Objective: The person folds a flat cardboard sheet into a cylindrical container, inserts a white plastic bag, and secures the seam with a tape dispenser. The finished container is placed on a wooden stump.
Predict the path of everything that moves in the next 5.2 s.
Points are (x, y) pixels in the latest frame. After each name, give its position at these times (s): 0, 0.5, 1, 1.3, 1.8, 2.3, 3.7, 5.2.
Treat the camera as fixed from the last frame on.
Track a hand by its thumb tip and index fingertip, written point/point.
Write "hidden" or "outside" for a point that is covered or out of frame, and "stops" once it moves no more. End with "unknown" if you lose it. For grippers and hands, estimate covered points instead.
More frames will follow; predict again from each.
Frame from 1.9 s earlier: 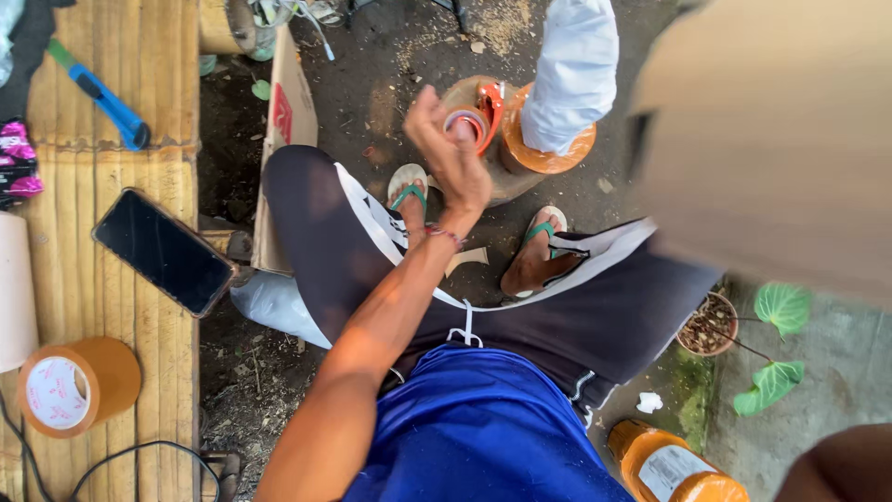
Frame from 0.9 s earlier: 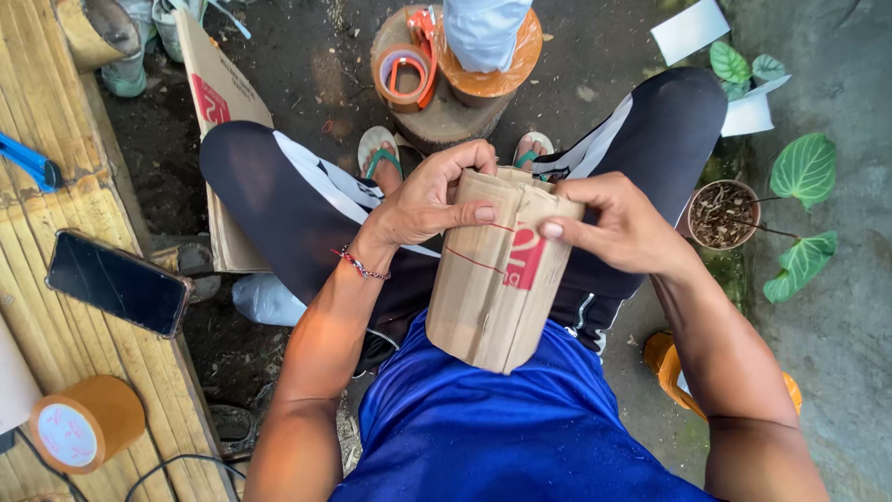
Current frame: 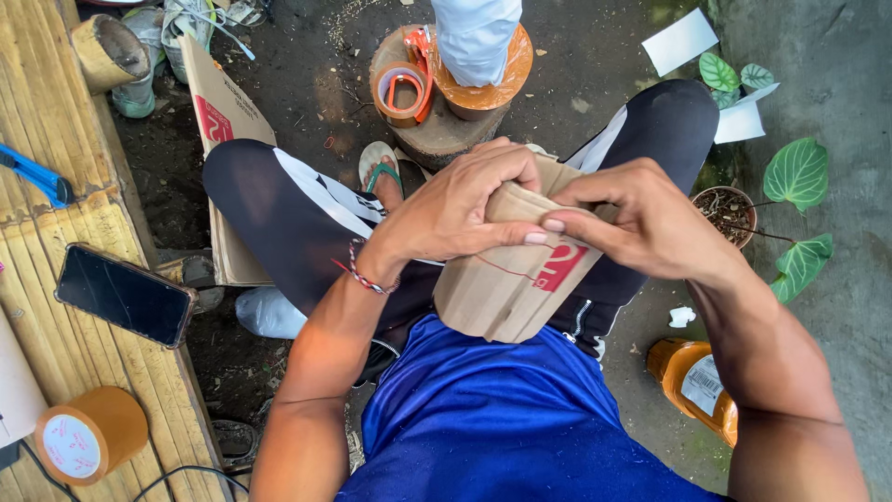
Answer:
brown cardboard sleeve with red print: (513, 258) (605, 221) (584, 211) (531, 220) (503, 226) (486, 217) (492, 214) (683, 237)
orange tape dispenser: (404, 85) (404, 85) (404, 85) (406, 74) (347, 127) (433, 309) (439, 304) (427, 194)
left hand: (546, 244)/(525, 184) (523, 258)/(523, 227) (446, 146)/(453, 141) (438, 92)/(408, 69) (342, 172)/(335, 163) (399, 354)/(393, 318) (410, 344)/(412, 342) (427, 198)/(416, 206)
right hand: (551, 225)/(546, 218) (703, 223)/(701, 226) (662, 253)/(663, 239) (579, 257)/(578, 242) (511, 284)/(506, 263) (494, 287)/(506, 213) (496, 284)/(488, 270) (799, 293)/(786, 302)

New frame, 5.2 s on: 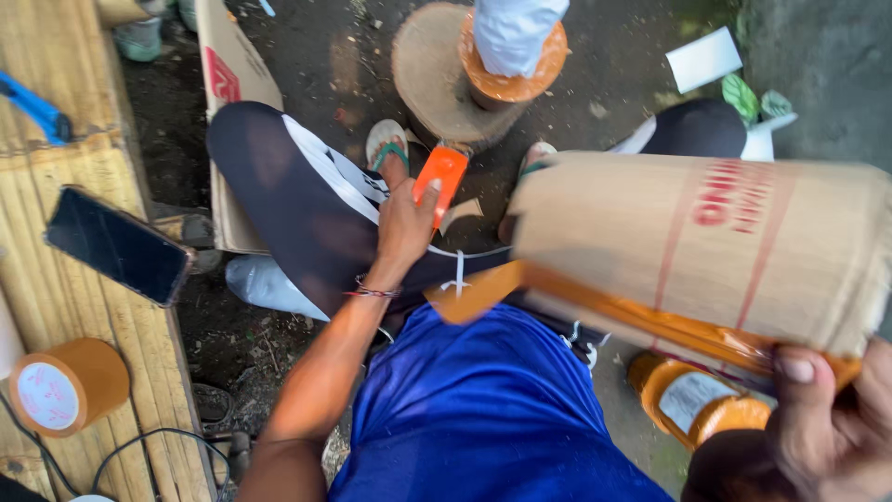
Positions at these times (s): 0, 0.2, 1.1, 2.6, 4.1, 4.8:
brown cardboard sleeve with red print: (697, 258) (731, 226) (637, 204) (569, 264) (532, 216) (532, 216)
orange tape dispenser: (439, 181) (422, 112) (428, 94) (428, 94) (404, 285) (501, 351)
left hand: (439, 185)/(426, 192) (432, 148)/(413, 129) (535, 189)/(553, 170) (455, 108)/(443, 70) (367, 348)/(366, 305) (463, 419)/(433, 385)
right hand: (806, 327)/(790, 334) (828, 280)/(801, 308) (730, 245)/(699, 260) (605, 332)/(596, 310) (613, 215)/(577, 196) (615, 271)/(604, 281)

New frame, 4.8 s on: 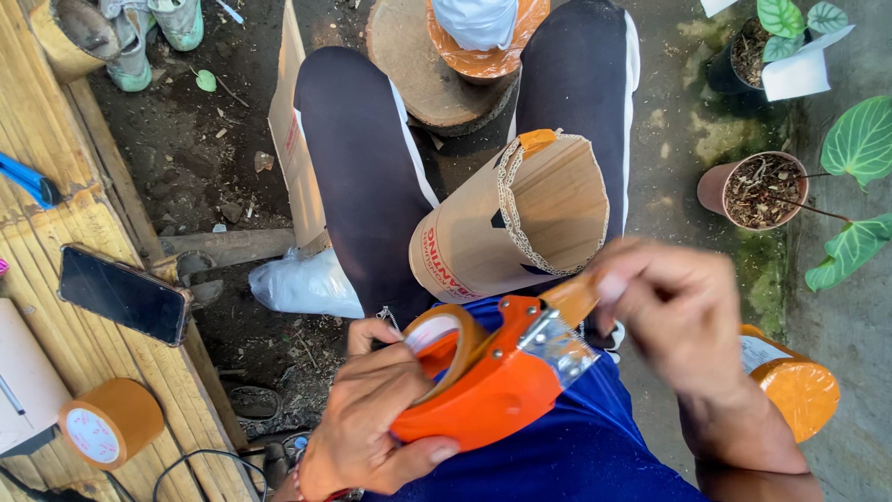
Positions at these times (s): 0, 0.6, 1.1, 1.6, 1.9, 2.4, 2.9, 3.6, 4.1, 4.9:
brown cardboard sleeve with red print: (513, 219) (488, 237) (484, 234) (754, 191) (793, 186) (744, 195) (715, 157) (526, 177) (554, 315) (556, 320)
orange tape dispenser: (488, 374) (450, 346) (472, 316) (441, 249) (431, 120) (410, 98) (398, 73) stops
left hand: (448, 456)/(422, 413) (426, 401)/(406, 380) (447, 373)/(425, 345) (424, 272)/(408, 259) (427, 146)/(405, 136) (424, 123)/(402, 114) (485, 166)/(456, 117) (550, 266)/(510, 273) (544, 407)/(526, 382) (531, 300)/(573, 266)
right hand: (610, 272)/(601, 282) (522, 255)/(519, 221) (550, 265)/(552, 270) outside/(882, 312) outside/(888, 288) (887, 245)/(833, 256) (816, 217)/(767, 258) (675, 264)/(739, 185) (625, 256)/(643, 168) (613, 267)/(595, 242)

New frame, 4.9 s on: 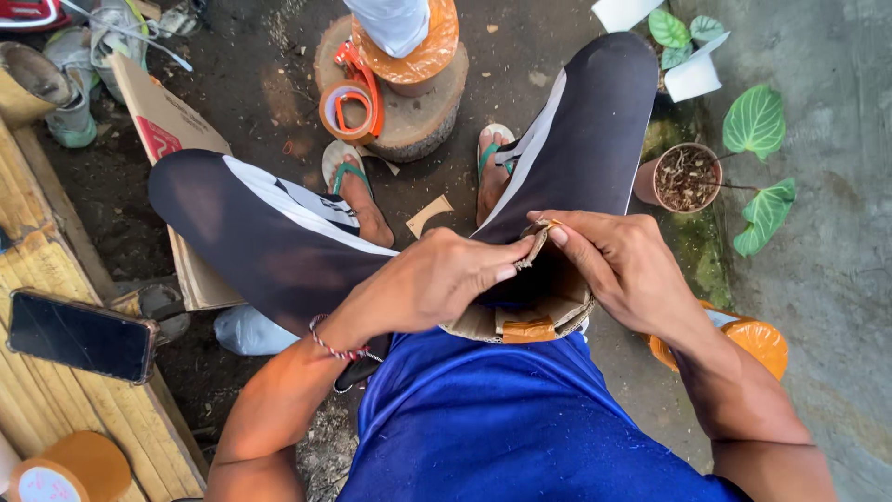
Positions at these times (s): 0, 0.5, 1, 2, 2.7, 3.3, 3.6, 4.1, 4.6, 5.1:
brown cardboard sleeve with red print: (519, 286) (530, 302) (505, 296) (467, 257) (447, 259) (436, 228) (423, 230) (442, 214) (432, 227) (426, 229)
left hand: (496, 277)/(529, 243) (452, 319)/(517, 219) (446, 372)/(472, 229) (429, 299)/(409, 196) (394, 305)/(410, 224) (410, 221)/(388, 210) (411, 262)/(379, 174) (444, 270)/(377, 174) (448, 269)/(365, 181) (422, 269)/(357, 204)
right hand: (562, 235)/(544, 219) (607, 283)/(535, 225) (532, 341)/(551, 251) (512, 246)/(478, 177) (490, 213)/(500, 184) (434, 252)/(442, 236) (438, 250)/(435, 223) (412, 242)/(439, 245) (448, 246)/(461, 216) (438, 302)/(406, 273)

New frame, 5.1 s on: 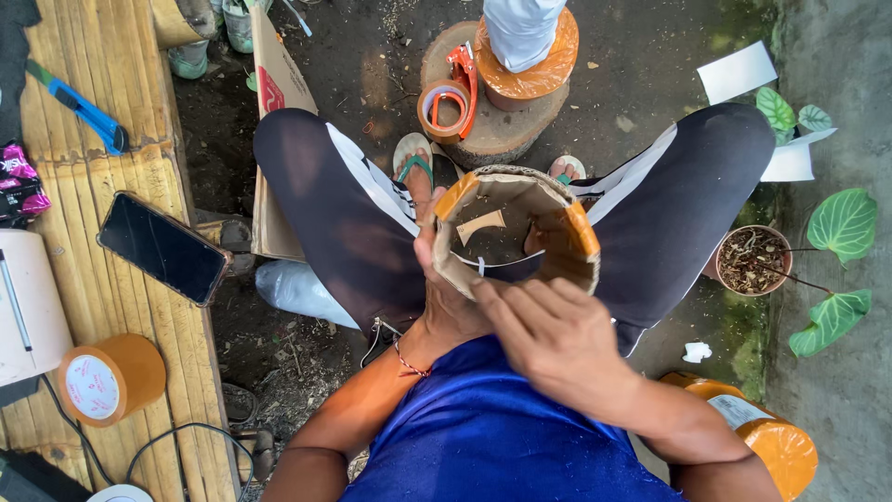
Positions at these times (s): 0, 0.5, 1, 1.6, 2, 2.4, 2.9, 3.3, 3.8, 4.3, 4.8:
brown cardboard sleeve with red print: (516, 237) (489, 249) (505, 24) outside outside outside outside outside outside (524, 2) (532, 4)
left hand: (502, 274)/(456, 196) (385, 277)/(436, 197) (357, 56)/outside outside outside (547, 47)/outside (529, 103)/outside (520, 105)/(491, 5) (507, 118)/(496, 16) (521, 116)/(488, 26) (518, 116)/(481, 29)
right hand: (505, 310)/(486, 274) (540, 399)/(585, 254) (668, 158)/outside outside (534, 34)/outside (545, 106)/outside (533, 113)/(540, 54) (531, 116)/(536, 57) (528, 114)/(548, 38) (528, 117)/(542, 53) (532, 115)/(550, 49)

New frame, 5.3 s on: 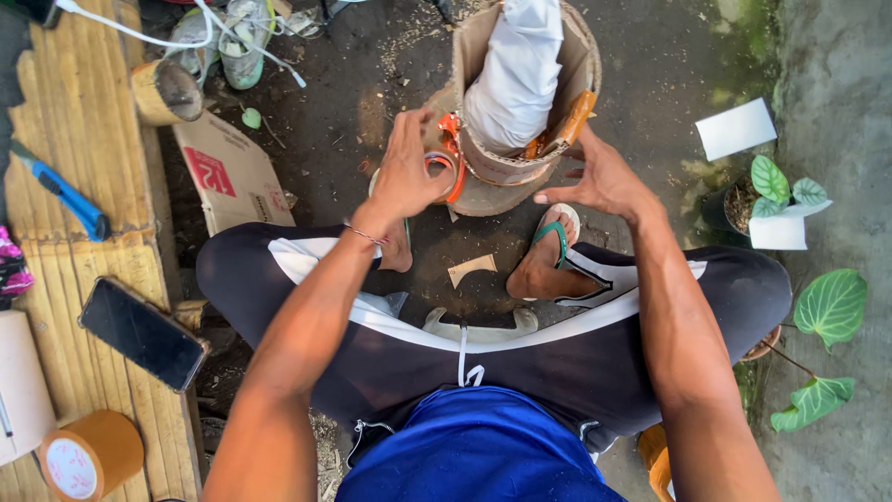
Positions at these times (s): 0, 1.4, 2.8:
orange tape dispenser: (443, 165) (416, 428) (428, 280)
left hand: (456, 173)/(433, 113) (445, 377)/(442, 328) (449, 251)/(462, 236)
right hand: (539, 200)/(554, 115) (509, 289)/(496, 265) (491, 166)/(522, 177)

